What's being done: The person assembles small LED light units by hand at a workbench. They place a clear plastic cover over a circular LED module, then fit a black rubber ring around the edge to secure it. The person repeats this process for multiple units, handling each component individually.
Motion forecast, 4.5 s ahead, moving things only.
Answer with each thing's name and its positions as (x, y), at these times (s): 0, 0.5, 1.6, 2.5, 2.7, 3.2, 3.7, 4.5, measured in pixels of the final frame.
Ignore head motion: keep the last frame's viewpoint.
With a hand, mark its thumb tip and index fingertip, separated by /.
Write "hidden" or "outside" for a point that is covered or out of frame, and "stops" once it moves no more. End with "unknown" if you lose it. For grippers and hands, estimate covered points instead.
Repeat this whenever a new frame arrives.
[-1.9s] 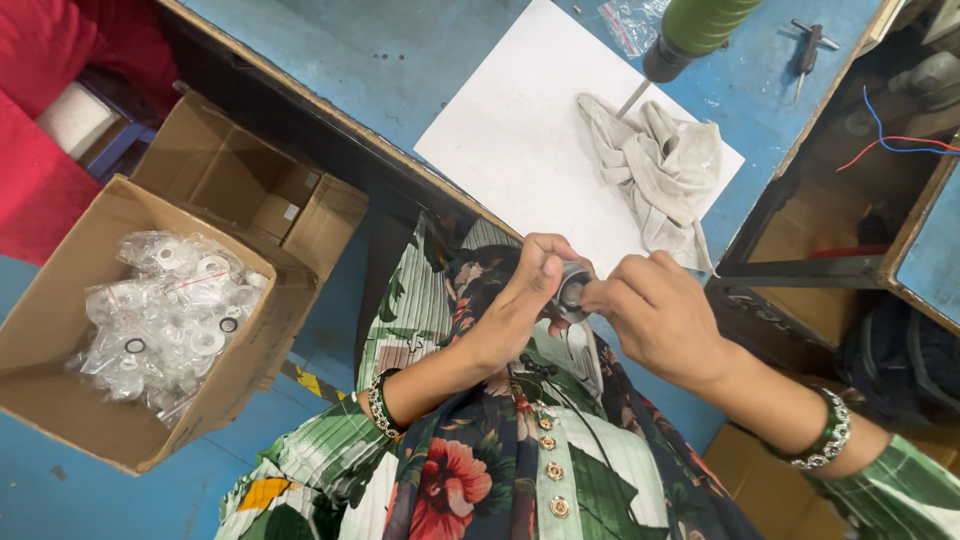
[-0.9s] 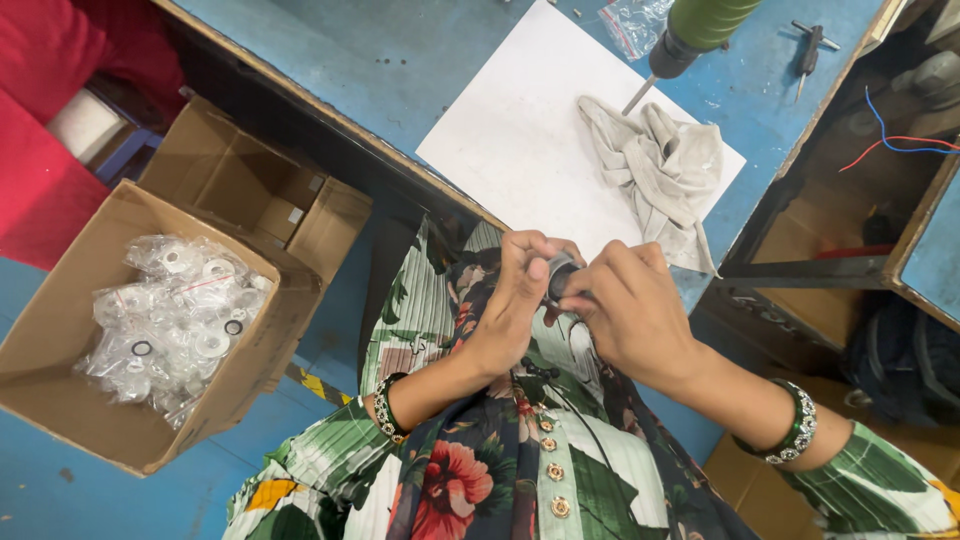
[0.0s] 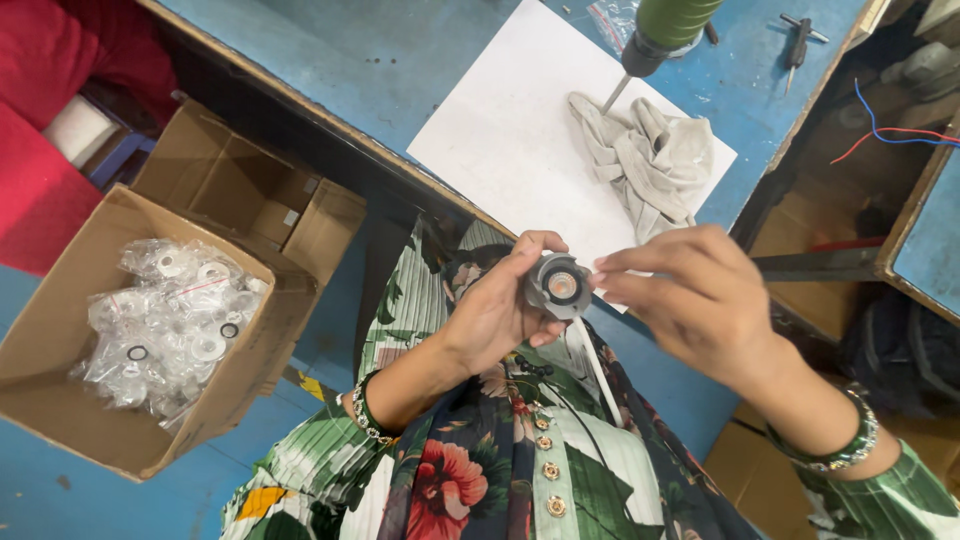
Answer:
black rubber ring: (561, 285) (566, 293) (562, 289) (554, 290) (551, 290) (552, 289) (624, 281) (588, 351)
clear plastic lens cover: (561, 285) (565, 294) hidden hidden hidden hidden (555, 291) (552, 304)
left hand: (529, 243)/(563, 251) (542, 261)/(570, 261) (542, 262)/(567, 258) (538, 255)/(564, 268) (529, 248)/(562, 268) (533, 249)/(566, 270) (532, 248)/(573, 265) (526, 259)/(574, 277)
right hand: (615, 292)/(607, 280) (613, 309)/(577, 299) (579, 309)/(578, 296) (563, 311)/(568, 296) (567, 310)/(566, 300) (572, 314)/(566, 299) (618, 299)/(627, 290) (584, 353)/(596, 357)

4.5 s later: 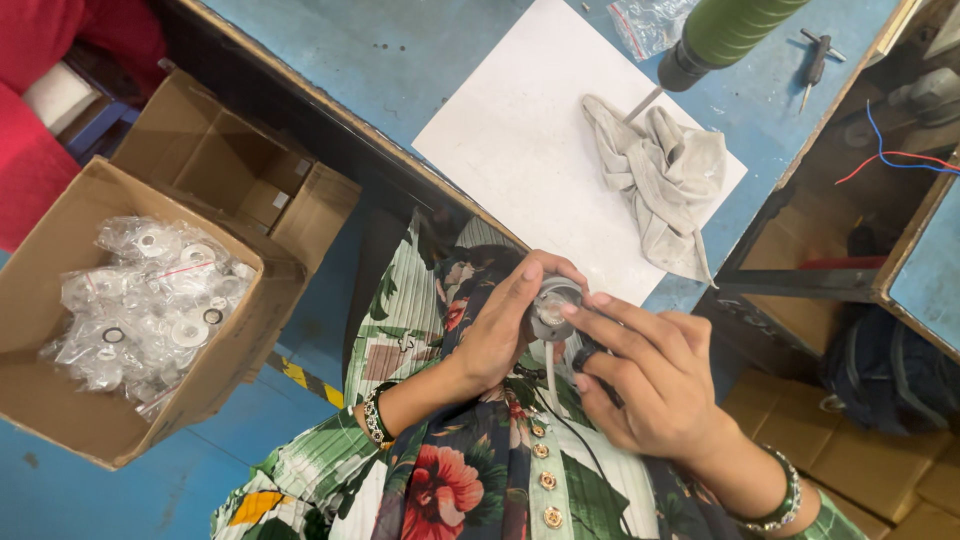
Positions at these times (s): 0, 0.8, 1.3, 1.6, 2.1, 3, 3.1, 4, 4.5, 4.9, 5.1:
grey round LED module with white cable: (555, 307) (559, 314) (552, 314) (533, 310) (544, 324) (543, 308) (543, 308) (586, 214) (598, 221) (633, 274) (614, 284)
black rubber ring: (586, 361) (587, 365) (629, 358) (607, 347) (597, 350) (617, 302) (611, 303) (621, 243) hidden hidden hidden
clear plastic lens cover: (552, 310) (558, 314) (551, 314) (530, 308) (541, 321) (543, 307) (543, 305) (555, 254) (562, 226) hidden hidden
left hand: (528, 263)/(575, 283) (534, 267)/(582, 287) (520, 274)/(571, 287) (542, 307)/(555, 281) (535, 339)/(566, 292) (558, 305)/(561, 285) (552, 303)/(554, 285) (569, 195)/(611, 182) (561, 192)/(614, 174) (526, 225)/(552, 226) (541, 269)/(549, 255)
right hand: (582, 363)/(595, 368) (582, 370)/(598, 372) (620, 365)/(634, 360) (608, 364)/(616, 358) (619, 347)/(590, 332) (633, 299)/(606, 302) (623, 299)/(598, 300) (577, 233)/(603, 188) (624, 232)/(614, 199) (658, 243)/(617, 257) (639, 254)/(599, 270)

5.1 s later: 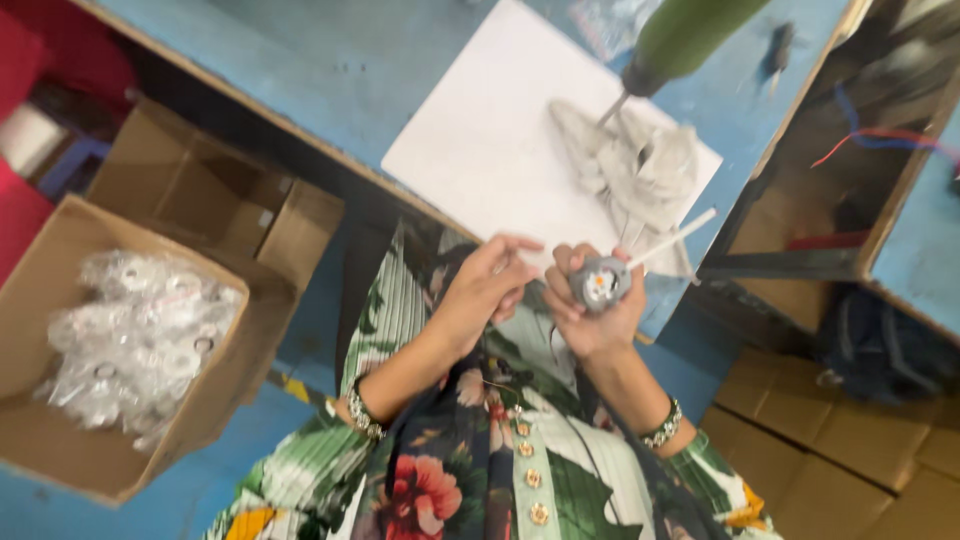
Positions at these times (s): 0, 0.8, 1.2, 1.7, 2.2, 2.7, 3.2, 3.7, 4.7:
grey round LED module with white cable: (600, 282) (590, 287) (592, 287) (589, 291) (590, 291) (584, 290) (579, 279) (579, 278) (588, 277)
left hand: (526, 273)/(533, 257) (593, 289)/(575, 250) (594, 291)/(578, 250) (590, 293)/(576, 254) (589, 295)/(569, 259) (580, 292)/(565, 258) (578, 277)/(556, 245) (578, 276)/(558, 249) (588, 276)/(566, 252)
right hand: (623, 250)/(583, 269) (637, 269)/(580, 265) (640, 268)/(580, 266) (638, 274)/(580, 270) (627, 265)/(572, 269) (623, 268)/(569, 270) (617, 257)/(568, 257) (609, 260)/(561, 261) (618, 256)/(567, 252)

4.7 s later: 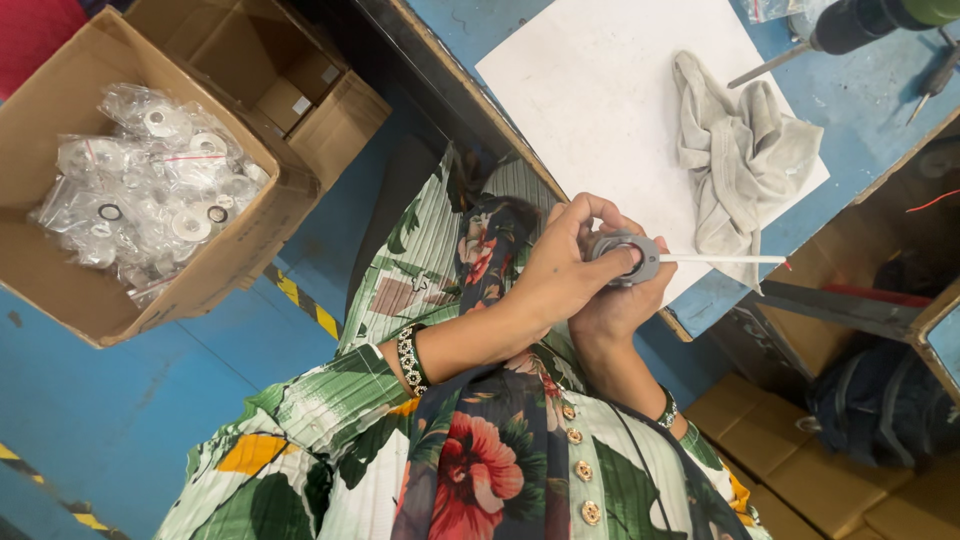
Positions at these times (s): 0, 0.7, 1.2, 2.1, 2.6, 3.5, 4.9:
grey round LED module with white cable: (627, 260) (620, 261) (629, 264) (615, 267) (600, 275) (596, 284) (616, 265)
left hand: (635, 257)/(619, 226) (627, 259)/(607, 234) (628, 286)/(614, 246) (618, 292)/(606, 248) (605, 280)/(589, 246) (601, 290)/(576, 247) (533, 231)/(533, 231)
right hand: (664, 247)/(614, 228) (661, 248)/(612, 227) (653, 232)/(614, 241) (638, 239)/(592, 253) (642, 239)/(585, 234) (643, 255)/(576, 251) (621, 235)/(592, 251)

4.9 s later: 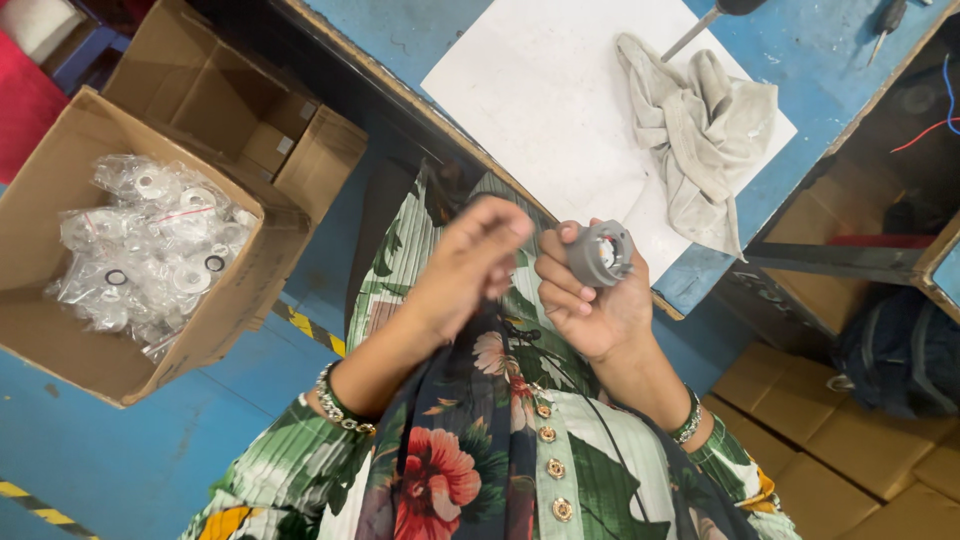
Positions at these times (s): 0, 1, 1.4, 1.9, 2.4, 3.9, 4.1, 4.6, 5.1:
grey round LED module with white cable: (602, 253) (566, 279) (561, 279) (555, 270) (550, 271) (558, 269) stops
left hand: (514, 233)/(516, 233) (560, 288)/(570, 271) (549, 294)/(568, 267) (538, 277)/(557, 252) (527, 287)/(546, 257) (521, 295)/(554, 275) (534, 300)/(559, 280) (520, 303)/(558, 282) (520, 295)/(555, 274)
right hand: (602, 222)/(575, 243) (588, 229)/(550, 259) (582, 229)/(546, 260) (578, 231)/(534, 241) (578, 232)/(525, 242) (593, 226)/(534, 244) stops

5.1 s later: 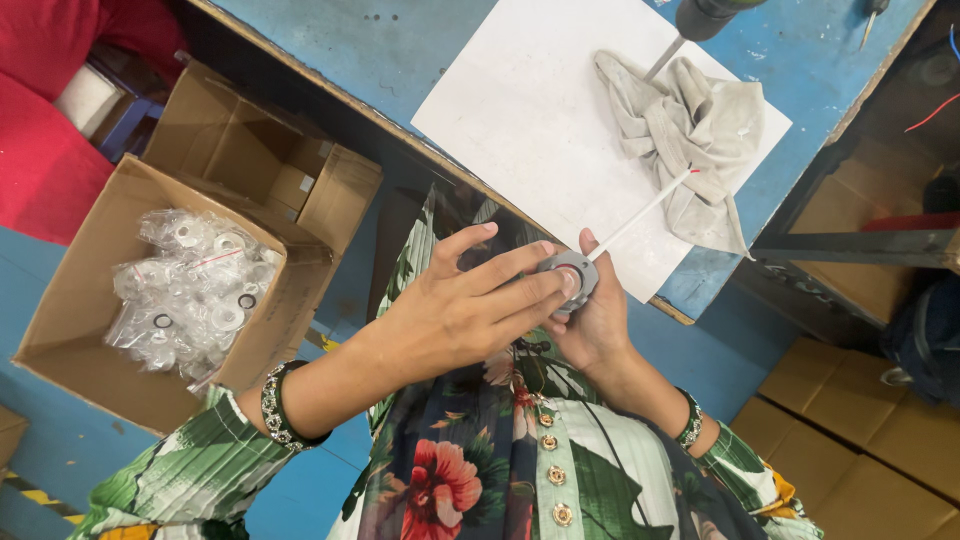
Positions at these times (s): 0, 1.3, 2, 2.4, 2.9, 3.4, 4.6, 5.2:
grey round LED module with white cable: (570, 280) (562, 283) (573, 283) (585, 270) (613, 234) (610, 225) (596, 176) (588, 178)
black rubber ring: hidden hidden hidden (547, 276) (562, 248) (505, 208) (548, 180) (532, 165)
clear plastic lens cover: (569, 280) (560, 283) (574, 283) (588, 269) (615, 232) (610, 223) (597, 174) (588, 178)
left hand: (527, 311)/(559, 287) (537, 336)/(552, 303) (491, 284)/(492, 247) (522, 297)/(515, 266) (572, 265)/(566, 227) (508, 192)/(533, 200) (543, 179)/(550, 170) (525, 161)/(534, 152)
right hand: (596, 233)/(545, 256) (590, 238)/(537, 262) (591, 231)/(549, 276) (589, 228)/(560, 264) (616, 200)/(585, 220) (627, 188)/(581, 205) (632, 120)/(580, 128) (628, 175)/(584, 154)

